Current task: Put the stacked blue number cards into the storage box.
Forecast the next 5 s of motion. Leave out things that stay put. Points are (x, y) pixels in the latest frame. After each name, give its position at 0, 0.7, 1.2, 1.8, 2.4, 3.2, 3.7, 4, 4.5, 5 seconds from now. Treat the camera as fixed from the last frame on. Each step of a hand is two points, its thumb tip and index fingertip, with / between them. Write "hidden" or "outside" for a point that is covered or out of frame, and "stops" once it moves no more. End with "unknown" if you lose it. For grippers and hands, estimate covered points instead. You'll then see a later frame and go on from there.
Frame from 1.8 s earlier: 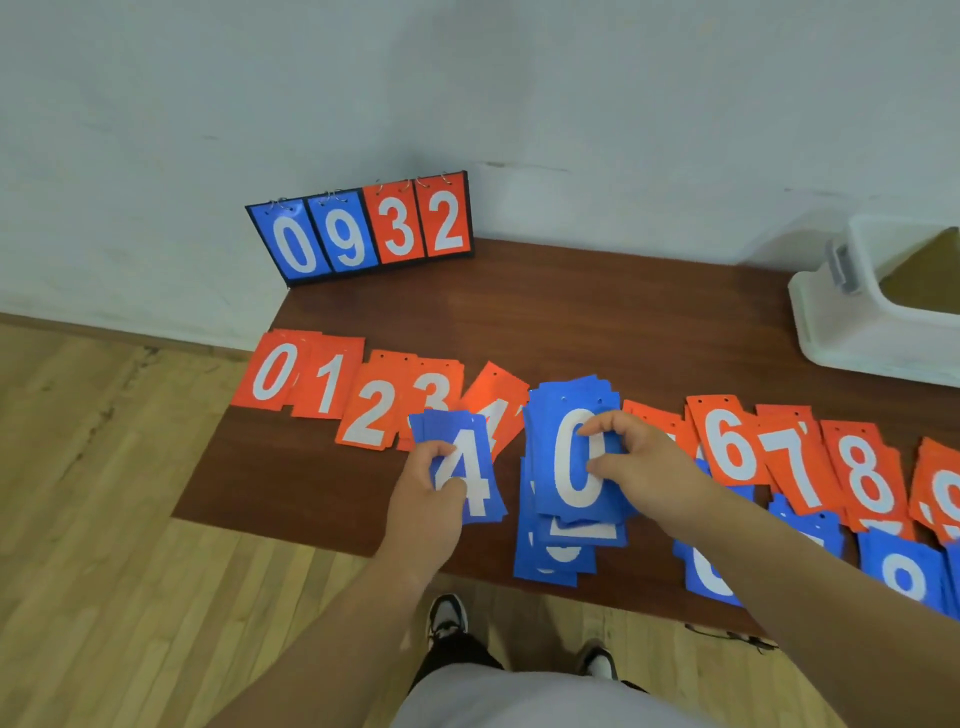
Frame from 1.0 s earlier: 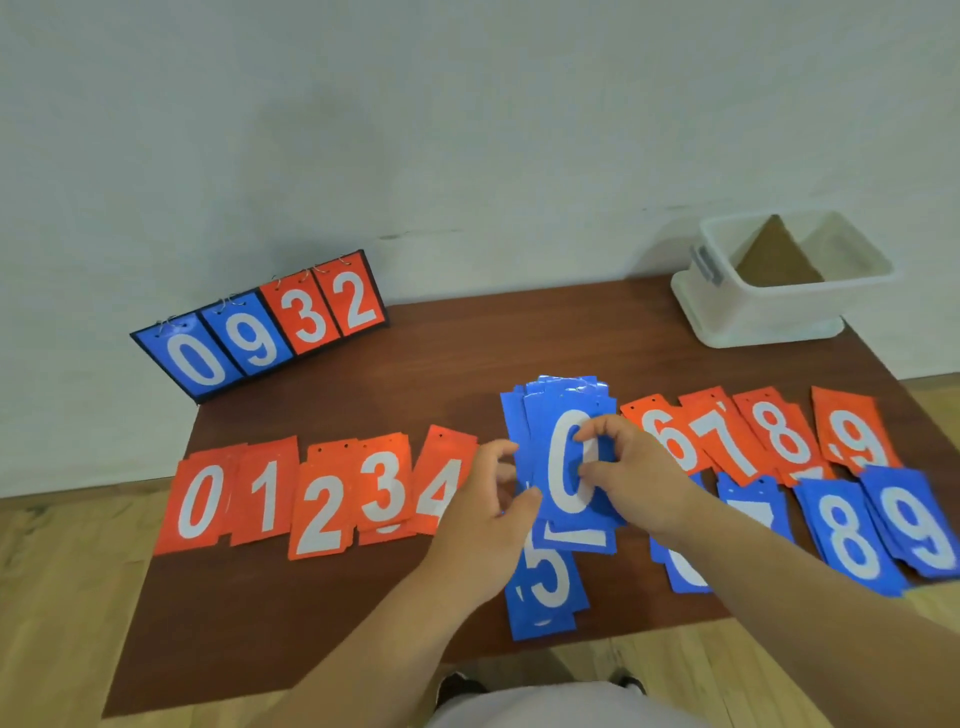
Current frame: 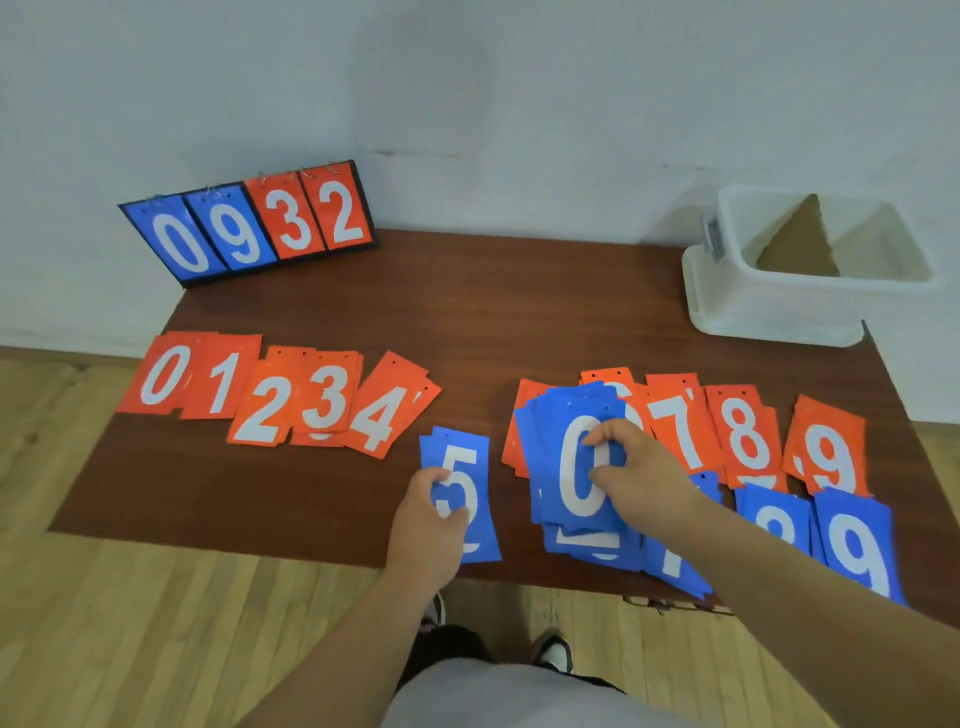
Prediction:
stack of blue number cards with 0 on top: (581, 465) (480, 390) (639, 450) (757, 497) (765, 496) (664, 417) (762, 444) (850, 460) (882, 500) (846, 487)
blue number 5 cards: (459, 494) (423, 319) hidden hidden hidden hidden hidden hidden hidden hidden
blue number 6 cards: (600, 549) (600, 549) (600, 549) (600, 549) (605, 510) (586, 411) hidden hidden hidden hidden
blue number 7 cards: (679, 551) (679, 551) (679, 551) (679, 551) (679, 551) (679, 551) (679, 551) (679, 551) (735, 547) (744, 532)
left hand: (459, 506)/(450, 473) (442, 395)/(469, 356) (523, 476)/(541, 432) (610, 520)/(564, 465) (614, 528)/(576, 468) (575, 413)/(591, 369) (671, 437)/(683, 409) (705, 535)/(634, 473) (703, 573)/(649, 507) (698, 551)/(666, 498)
right hand: (605, 467)/(586, 445) (489, 402)/(487, 376) (664, 465)/(659, 435) (783, 503)/(767, 477) (786, 496)/(773, 475) (673, 428)/(669, 404) (777, 452)/(778, 427) (870, 470)/(866, 447) (898, 503)/(889, 480) (859, 491)/(854, 469)

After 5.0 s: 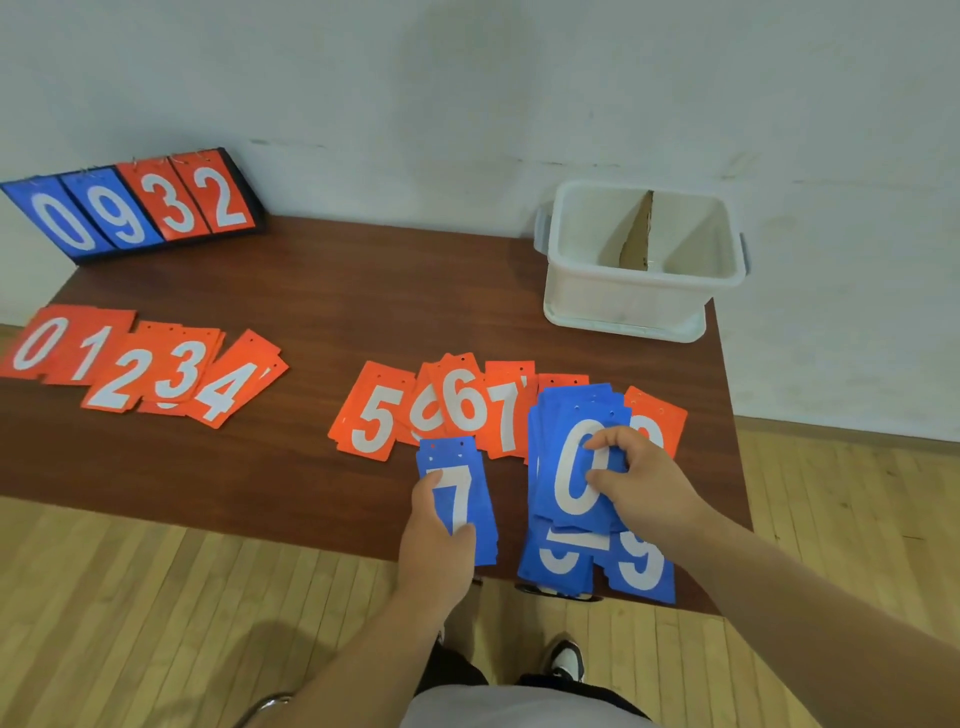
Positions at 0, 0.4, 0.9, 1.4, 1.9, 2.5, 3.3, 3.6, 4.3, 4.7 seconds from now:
stack of blue number cards with 0 on top: (579, 465) (545, 401) (532, 423) (693, 480) (709, 502) (648, 447) (779, 495) (813, 530) (766, 509) (618, 440)
blue number 7 cards: (458, 500) (457, 420) (492, 354) hidden hidden hidden hidden hidden hidden hidden
blue number 8 cards: (558, 554) (558, 554) (558, 554) (558, 554) (562, 531) (588, 445) hidden hidden hidden hidden
blue number 9 cards: (641, 563) (641, 563) (641, 563) (641, 563) (641, 563) (641, 563) (641, 563) (652, 537) (677, 544) hidden
left hand: (464, 524)/(444, 473) (443, 441)/(446, 388) (503, 428)/(529, 383) (561, 543)/(547, 483) (577, 566)/(551, 500) (585, 434)/(597, 408) (668, 533)/(601, 473) (669, 568)/(621, 493) (665, 556)/(663, 514) (598, 462)/(600, 420)
right hand: (592, 470)/(585, 449) (554, 414)/(548, 390) (545, 441)/(544, 419) (712, 491)/(706, 467) (719, 501)/(716, 484) (658, 458)/(652, 435) (790, 510)/(798, 486) (824, 542)/(826, 518) (768, 513)/(776, 491) (635, 442)/(628, 422)

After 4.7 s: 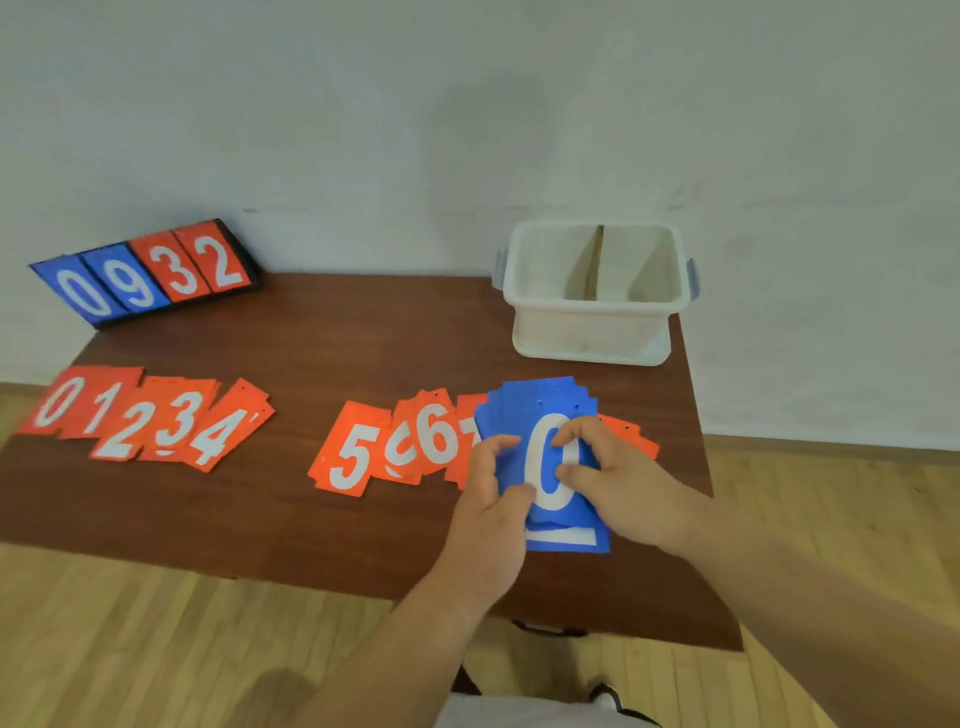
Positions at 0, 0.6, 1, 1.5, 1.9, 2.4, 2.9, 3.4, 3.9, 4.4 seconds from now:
stack of blue number cards with 0 on top: (547, 462) (289, 308) (297, 293) (339, 250) (359, 275) (359, 276) (355, 287) (347, 270) (368, 224) (489, 216)
left hand: (527, 485)/(528, 444) (266, 322)/(217, 253) (294, 287)/(308, 260) (323, 257)/(338, 245) (343, 288)/(354, 269) (347, 293)/(356, 271) (341, 301)/(359, 288) (342, 281)/(342, 252) (343, 233)/(368, 206) (458, 205)/(465, 167)
right hand: (566, 464)/(558, 445) (345, 327)/(339, 281) (342, 299)/(334, 276) (373, 258)/(367, 246) (387, 287)/(381, 267) (383, 297)/(379, 270) (386, 302)/(379, 288) (379, 284)/(371, 266) (415, 244)/(408, 231) (513, 238)/(503, 231)

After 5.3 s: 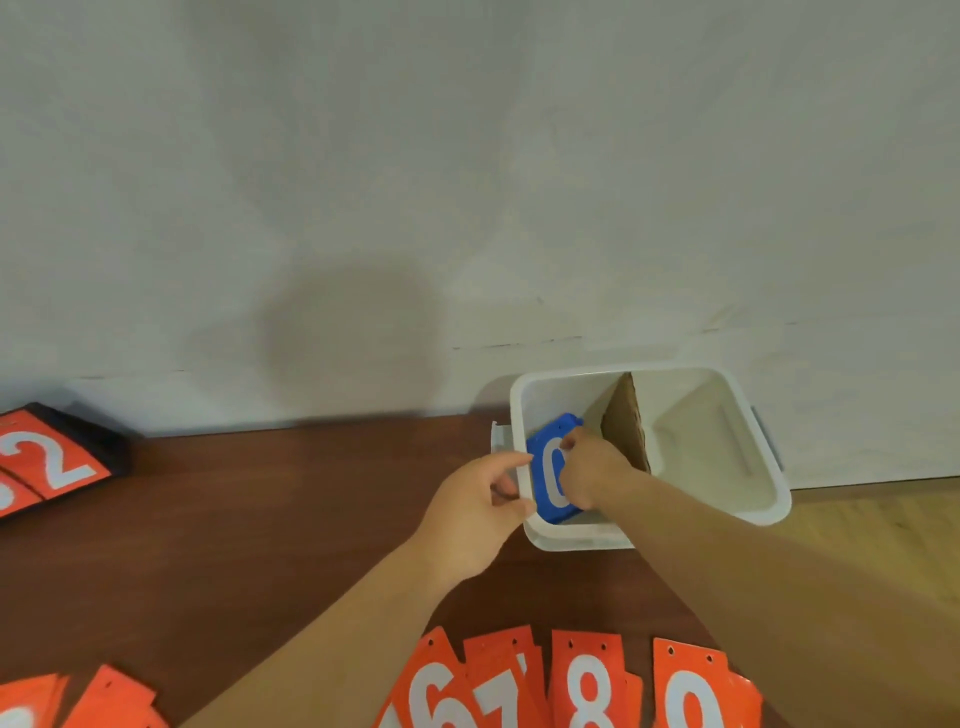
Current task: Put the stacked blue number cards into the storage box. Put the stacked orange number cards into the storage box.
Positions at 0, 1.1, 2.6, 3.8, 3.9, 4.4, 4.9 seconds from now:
stack of blue number cards with 0 on top: (557, 470) (495, 617) hidden hidden hidden hidden hidden
left hand: (527, 499)/(530, 451) outside outside outside outside outside outside
right hand: (581, 487)/(585, 493) outside/(175, 632) outside outside outside outside outside

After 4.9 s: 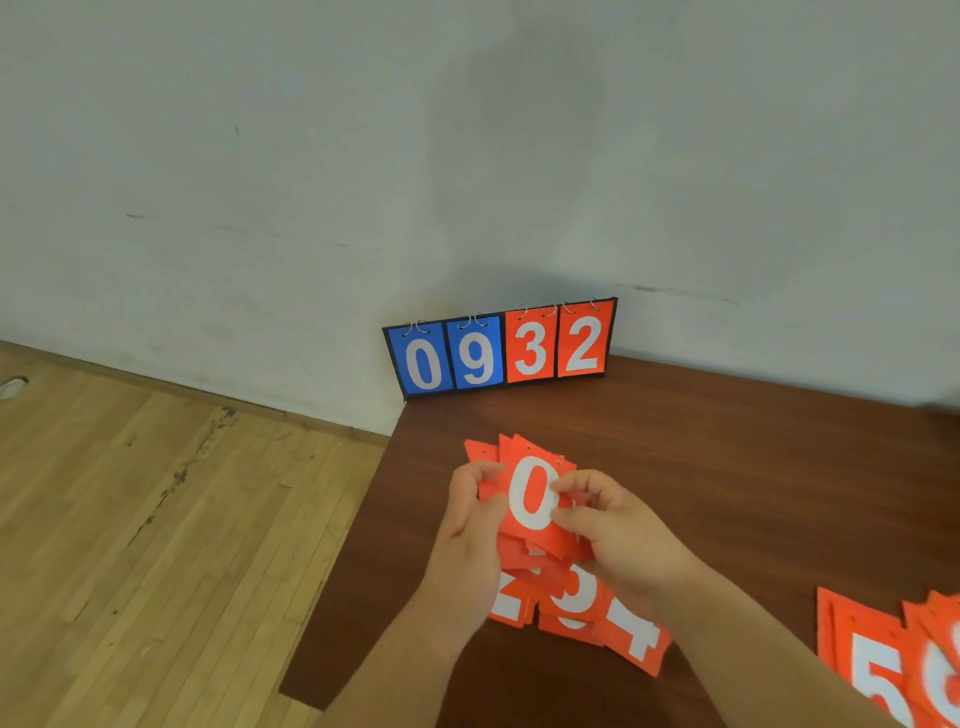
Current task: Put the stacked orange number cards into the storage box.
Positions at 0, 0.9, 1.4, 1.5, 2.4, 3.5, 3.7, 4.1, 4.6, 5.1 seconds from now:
stack of orange number cards with 0 on top: (533, 492) (604, 472) (609, 493) (611, 501) (957, 719) (738, 536) (721, 530) (736, 518) (866, 562) (910, 541)
orange number 2 cards: (510, 600) (510, 600) (478, 547) (479, 538) (714, 596) hidden hidden hidden hidden hidden
orange number 3 cards: (571, 596) (571, 596) (571, 596) (571, 596) (571, 596) (559, 560) (516, 532) (597, 530) (723, 550) hidden
left hand: (502, 480)/(505, 461) (521, 574)/(484, 503) (476, 548)/(453, 507) (475, 538)/(455, 495) (724, 638)/(729, 579) (555, 570)/(541, 517) (513, 545)/(510, 496) (591, 539)/(579, 480) (743, 546)/(742, 514) (685, 629)/(618, 534)
right hand: (552, 512)/(546, 487) (625, 494)/(629, 472) (631, 509)/(631, 487) (627, 509)/(629, 488) (788, 648)/(782, 614) (739, 567)/(732, 536) (721, 565)/(716, 534) (714, 549)/(709, 516) (753, 581)/(744, 552) (839, 554)/(829, 529)

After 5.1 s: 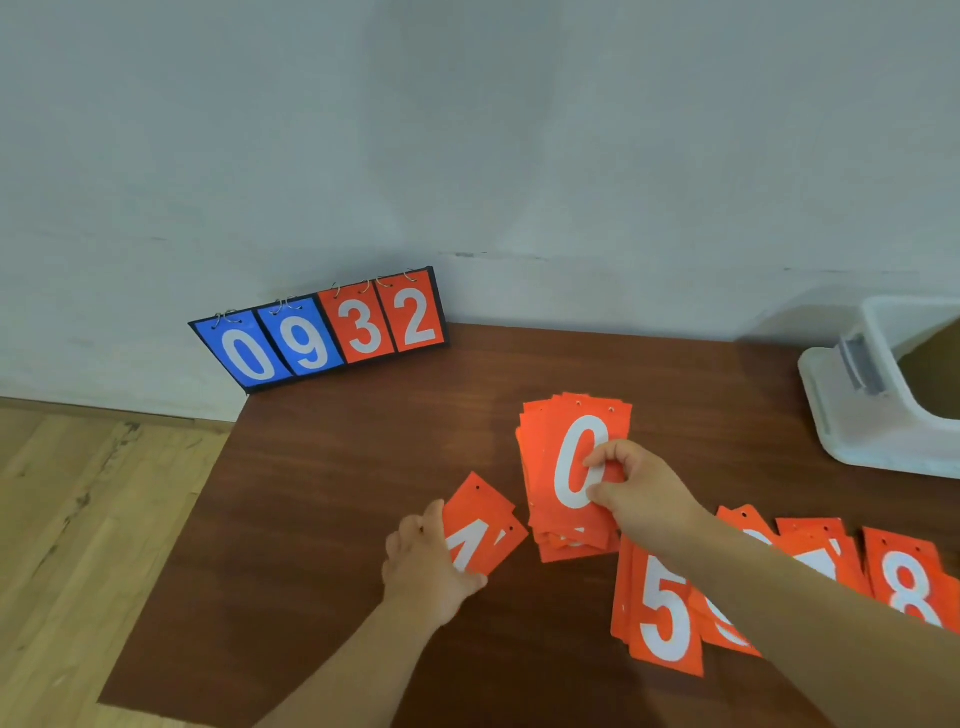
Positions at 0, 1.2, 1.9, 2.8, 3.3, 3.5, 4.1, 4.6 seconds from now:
stack of orange number cards with 0 on top: (578, 468) (776, 217) (924, 486) (908, 542) (839, 504) (795, 485) (857, 483) outside
orange number 4 cards: (474, 536) (630, 297) hidden hidden hidden hidden hidden hidden
orange number 5 cards: (662, 606) (662, 606) (662, 606) (664, 604) (667, 540) (693, 507) hidden hidden
orange number 6 cards: (738, 563) (738, 563) (738, 563) (738, 563) (738, 563) (738, 563) (738, 563) (772, 578)
left hand: (490, 575)/(437, 496) (630, 263)/(642, 198) (860, 556)/(918, 476) (665, 613)/(612, 546) (656, 540)/(629, 487) (680, 503)/(681, 446) (747, 519)/(779, 456) (785, 574)/(703, 519)
right hand: (595, 487)/(584, 466) (822, 271)/(804, 219) (890, 529)/(910, 479) (937, 577)/(928, 553) (859, 542)/(857, 506) (819, 529)/(810, 485) (868, 532)/(872, 494) outside

